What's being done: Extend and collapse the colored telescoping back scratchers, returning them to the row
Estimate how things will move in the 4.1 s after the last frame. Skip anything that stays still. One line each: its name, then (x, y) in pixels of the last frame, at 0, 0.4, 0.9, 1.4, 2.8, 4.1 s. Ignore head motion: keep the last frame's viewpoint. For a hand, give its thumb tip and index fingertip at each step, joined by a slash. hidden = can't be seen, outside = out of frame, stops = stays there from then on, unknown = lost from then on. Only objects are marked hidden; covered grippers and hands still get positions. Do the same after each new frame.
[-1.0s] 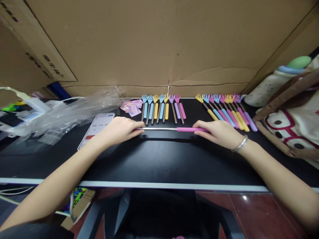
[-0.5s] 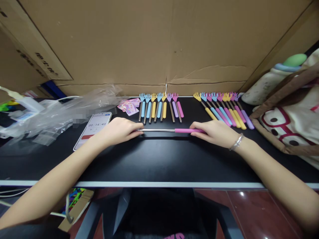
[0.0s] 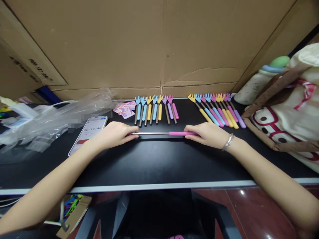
right hand: (185, 136)/(188, 136) (186, 136)/(188, 136) (187, 137)/(188, 136) (186, 137)/(188, 136) (185, 134)/(187, 135) (186, 129)/(188, 136)

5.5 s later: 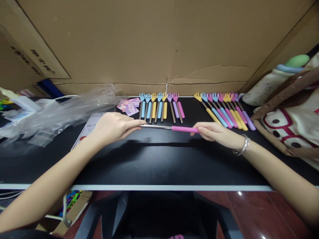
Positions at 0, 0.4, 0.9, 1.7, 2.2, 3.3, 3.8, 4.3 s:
left hand: (140, 126)/(142, 123) (142, 126)/(144, 123) (142, 126)/(141, 124) (144, 129)/(145, 125) (145, 129)/(145, 126) (143, 128)/(144, 125) (145, 130)/(146, 127) (143, 128)/(142, 125)
right hand: (196, 128)/(191, 136) (195, 123)/(192, 130) (195, 127)/(192, 128) (194, 127)/(189, 130) (193, 127)/(190, 129) (193, 127)/(193, 132) (193, 125)/(190, 132) (195, 130)/(192, 129)

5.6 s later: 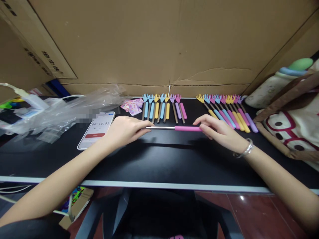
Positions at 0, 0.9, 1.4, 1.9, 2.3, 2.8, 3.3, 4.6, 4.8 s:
left hand: (149, 128)/(150, 125) (147, 126)/(148, 124) (147, 127)/(148, 125) (147, 128)/(148, 126) (147, 129)/(148, 127) (142, 125)/(142, 125) (143, 124)/(144, 125) stops
right hand: (198, 126)/(194, 127) (195, 130)/(190, 132) (196, 130)/(192, 140) (194, 131)/(192, 136) (194, 131)/(192, 134) (199, 130)/(199, 131) (196, 129)/(194, 133) (199, 123)/(200, 130) (203, 124)/(202, 130)

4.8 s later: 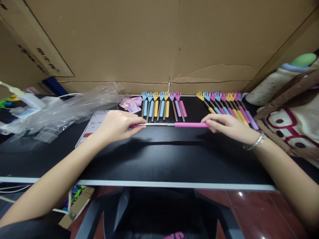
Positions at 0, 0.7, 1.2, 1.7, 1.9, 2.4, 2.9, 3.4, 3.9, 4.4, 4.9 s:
right hand: (203, 122)/(202, 128) (199, 127)/(203, 137) (200, 125)/(205, 138) (197, 124)/(204, 139) (199, 123)/(201, 135) (201, 124)/(205, 132) (197, 125)/(200, 136) (197, 124)/(203, 137) (203, 122)/(204, 129) (202, 122)/(205, 131) (199, 123)/(205, 134)

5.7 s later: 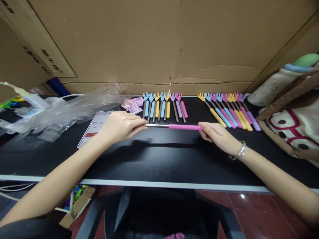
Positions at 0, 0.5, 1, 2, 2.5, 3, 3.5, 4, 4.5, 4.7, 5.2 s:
pink telescoping back scratcher: (165, 126) (165, 125) (164, 127) (166, 127) (166, 129) (166, 130) (167, 130) (167, 132) (167, 135) stops
left hand: (146, 125)/(142, 125) (145, 124)/(140, 125) (146, 125)/(141, 125) (147, 126)/(143, 126) (150, 130)/(150, 126) (150, 132)/(149, 128) (143, 133)/(146, 130) (140, 134)/(143, 132) (140, 134)/(145, 132) (138, 133)/(145, 131) (137, 134)/(141, 131)
right hand: (200, 123)/(207, 138) (200, 126)/(201, 132) (197, 128)/(203, 137) (198, 124)/(200, 136) (194, 129)/(194, 134) (193, 131)/(194, 135) (195, 129)/(196, 133) (196, 133)/(197, 134) (195, 137)/(197, 137) stops

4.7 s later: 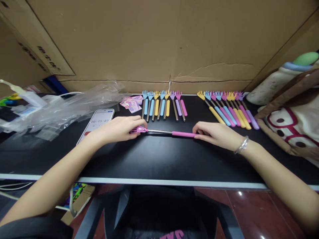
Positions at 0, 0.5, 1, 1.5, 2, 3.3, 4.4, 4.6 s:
left hand: (138, 132)/(144, 129) (137, 132)/(141, 130) (137, 134)/(140, 130) (137, 136)/(139, 130) stops

